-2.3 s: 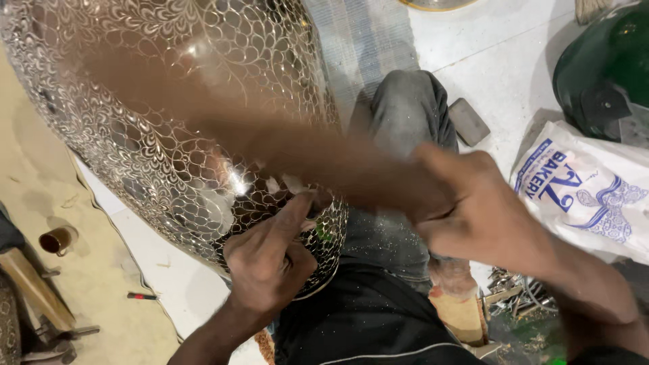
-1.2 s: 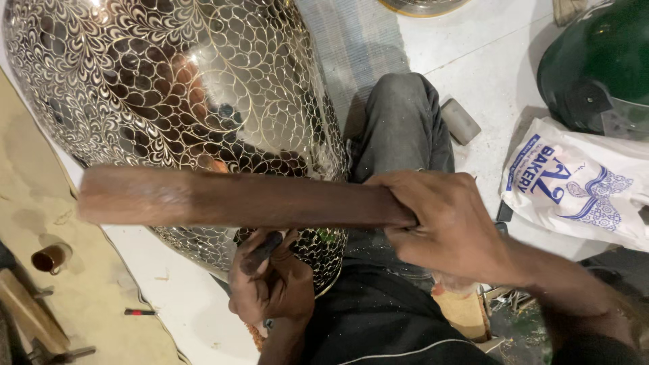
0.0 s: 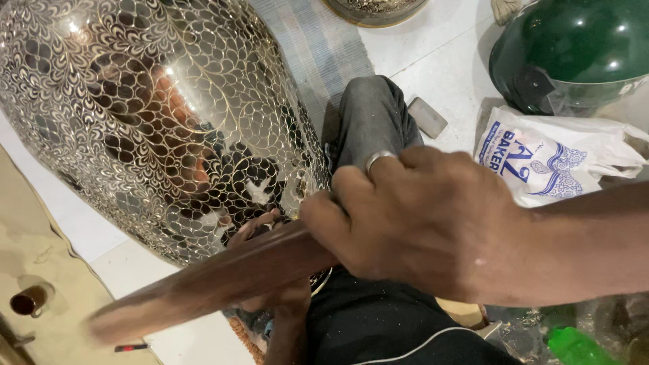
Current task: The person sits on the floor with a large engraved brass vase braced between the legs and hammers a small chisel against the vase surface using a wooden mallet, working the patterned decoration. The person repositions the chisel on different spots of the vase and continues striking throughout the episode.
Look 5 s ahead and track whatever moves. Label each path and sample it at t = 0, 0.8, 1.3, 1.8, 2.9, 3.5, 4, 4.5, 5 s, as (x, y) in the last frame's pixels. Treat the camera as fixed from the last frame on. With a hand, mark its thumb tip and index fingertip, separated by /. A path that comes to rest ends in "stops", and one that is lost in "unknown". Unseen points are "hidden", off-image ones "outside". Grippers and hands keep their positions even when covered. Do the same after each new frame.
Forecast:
wooden mallet stick: (243, 272) (237, 255) (240, 260) (235, 267) (220, 272) (183, 303) (185, 253) (183, 289) (167, 289)
left hand: (234, 284)/(237, 229) (286, 234)/(260, 221) (287, 233)/(258, 223) (289, 238)/(253, 220) (289, 230)/(262, 223) (283, 242)/(266, 237) (264, 221)/(266, 248) (234, 259)/(231, 217) (230, 302)/(231, 224)
right hand: (353, 215)/(365, 197) (345, 199)/(358, 187) (352, 207)/(355, 199) (354, 230)/(342, 205) (361, 243)/(347, 209) (360, 265)/(330, 214) (381, 224)/(341, 182) (347, 236)/(326, 205) (321, 228)/(293, 214)

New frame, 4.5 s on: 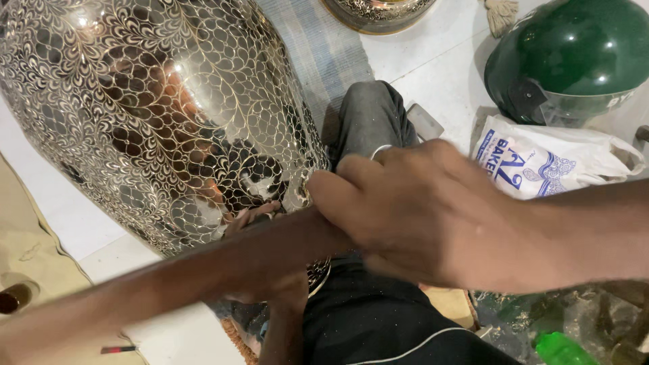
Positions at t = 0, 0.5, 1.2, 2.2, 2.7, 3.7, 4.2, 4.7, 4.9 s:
wooden mallet stick: (198, 279) (186, 277) (175, 275) (177, 273) (172, 276) (177, 265) (165, 251) (163, 268) (204, 252)
left hand: (239, 255)/(235, 213) (240, 294)/(239, 219) (280, 216)/(250, 210) (286, 228)/(263, 221) (278, 224)/(253, 216) (245, 238)/(221, 229) (270, 235)/(249, 226) (275, 233)/(249, 224) (272, 239)/(252, 225)
right hand: (359, 231)/(340, 200) (335, 221)/(310, 206) (346, 243)/(321, 199) (363, 232)/(341, 212) (351, 243)/(338, 212) (374, 246)/(348, 227) (364, 225)/(321, 195) (345, 232)/(320, 203) (351, 207)/(345, 203)

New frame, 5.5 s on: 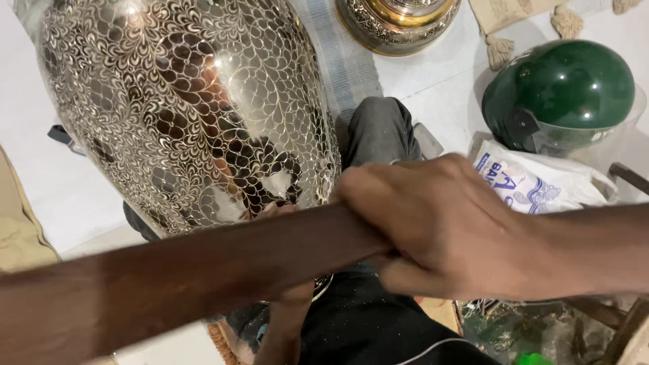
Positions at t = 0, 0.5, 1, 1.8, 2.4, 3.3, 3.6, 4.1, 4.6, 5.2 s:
wooden mallet stick: (203, 276) (226, 241) (250, 237) (387, 187) (363, 186) (355, 170) (371, 163) (255, 212) outside outside
small dark metal chisel: hidden hidden hidden (145, 261) (141, 315) (213, 280) (208, 290) (221, 283) hidden hidden
left hand: (267, 244)/(267, 209) (288, 232)/(272, 222) (290, 231)/(278, 223) (157, 256)/(136, 253) (158, 313)/(125, 298) (225, 278)/(204, 262) (231, 287)/(213, 274) (232, 281)/(212, 271) (201, 282)/(234, 243) (271, 334)/(298, 304)
right hand: (389, 234)/(366, 220) (400, 222)/(387, 208) (403, 232)/(389, 204) (366, 244)/(374, 233) (344, 256)/(352, 243) (339, 243)/(345, 228) (348, 236)/(357, 221) (333, 263)/(329, 241) (330, 320)/(267, 271) outside/(228, 307)

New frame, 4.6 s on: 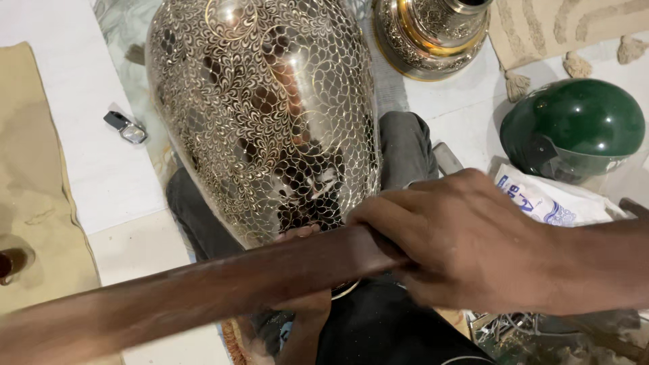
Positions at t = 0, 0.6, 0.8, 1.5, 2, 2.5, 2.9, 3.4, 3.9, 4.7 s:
wooden mallet stick: (213, 292) (236, 291) (229, 279) (224, 257) (242, 247) (260, 235) (237, 240) (263, 224) (279, 221) (282, 222)
left hand: (263, 246)/(291, 216) (322, 304)/(350, 277) (332, 292)/(353, 263) (305, 242)/(302, 244) (304, 250)/(302, 244) (308, 255)/(297, 239) (291, 252)/(293, 244) (293, 249)/(296, 249) (295, 243)/(297, 242) (300, 232)/(302, 225)
right hand: (416, 259)/(364, 210) (363, 287)/(337, 230) (338, 271)/(364, 230) (365, 239)/(362, 217) (370, 226)/(360, 207) (383, 217)/(371, 194) (379, 226)/(371, 203) (385, 223)/(368, 190) (417, 218)/(396, 192) (420, 218)/(395, 194)

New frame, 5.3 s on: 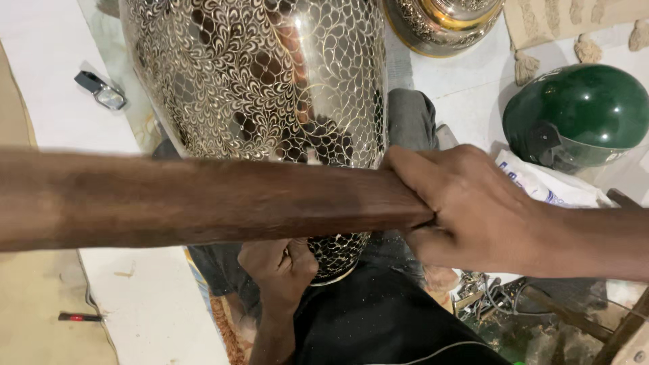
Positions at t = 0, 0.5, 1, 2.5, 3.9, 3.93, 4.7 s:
wooden mallet stick: (218, 201) (292, 202) (309, 199) (287, 214) (359, 159) (363, 155) (355, 179)
left hand: (293, 225)/(300, 228) (291, 229)/(300, 225) (293, 234)/(304, 216) (294, 229)/(300, 219) (295, 237)/(324, 212) (294, 238)/(323, 213) (300, 234)/(325, 215)
right hand: (426, 213)/(407, 192) (449, 206)/(425, 186) (449, 214)/(428, 191) (440, 229)/(429, 196) (408, 227)/(413, 209) (410, 226)/(417, 210) (436, 234)/(437, 210)

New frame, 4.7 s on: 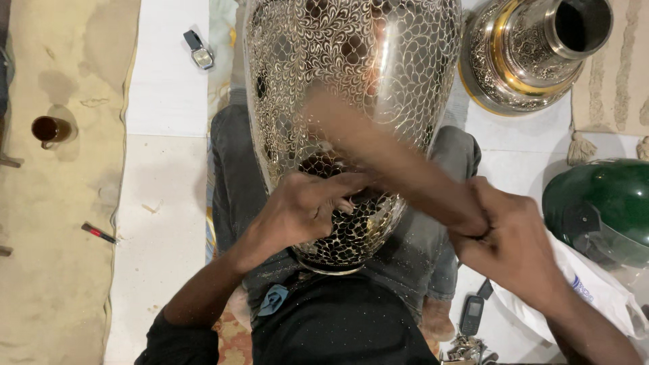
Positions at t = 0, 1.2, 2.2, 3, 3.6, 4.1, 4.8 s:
wooden mallet stick: (396, 162) (415, 170) (433, 147) (466, 144) (403, 166) (505, 173) (503, 190)
small dark metal chisel: hidden (368, 197) (368, 192) (357, 202) (357, 204) (358, 207) (358, 211)
left hand: (328, 201)/(357, 189) (334, 200)/(370, 189) (327, 196)/(368, 179) (321, 211)/(366, 187) (323, 205)/(368, 193) (328, 202)/(371, 197) (329, 204)/(373, 205)
right hand: (455, 234)/(462, 210) (446, 237)/(461, 228) (419, 239)/(429, 227) (429, 225)/(438, 226) (412, 230)/(425, 232) (418, 241)/(426, 237) (415, 243)/(421, 244)

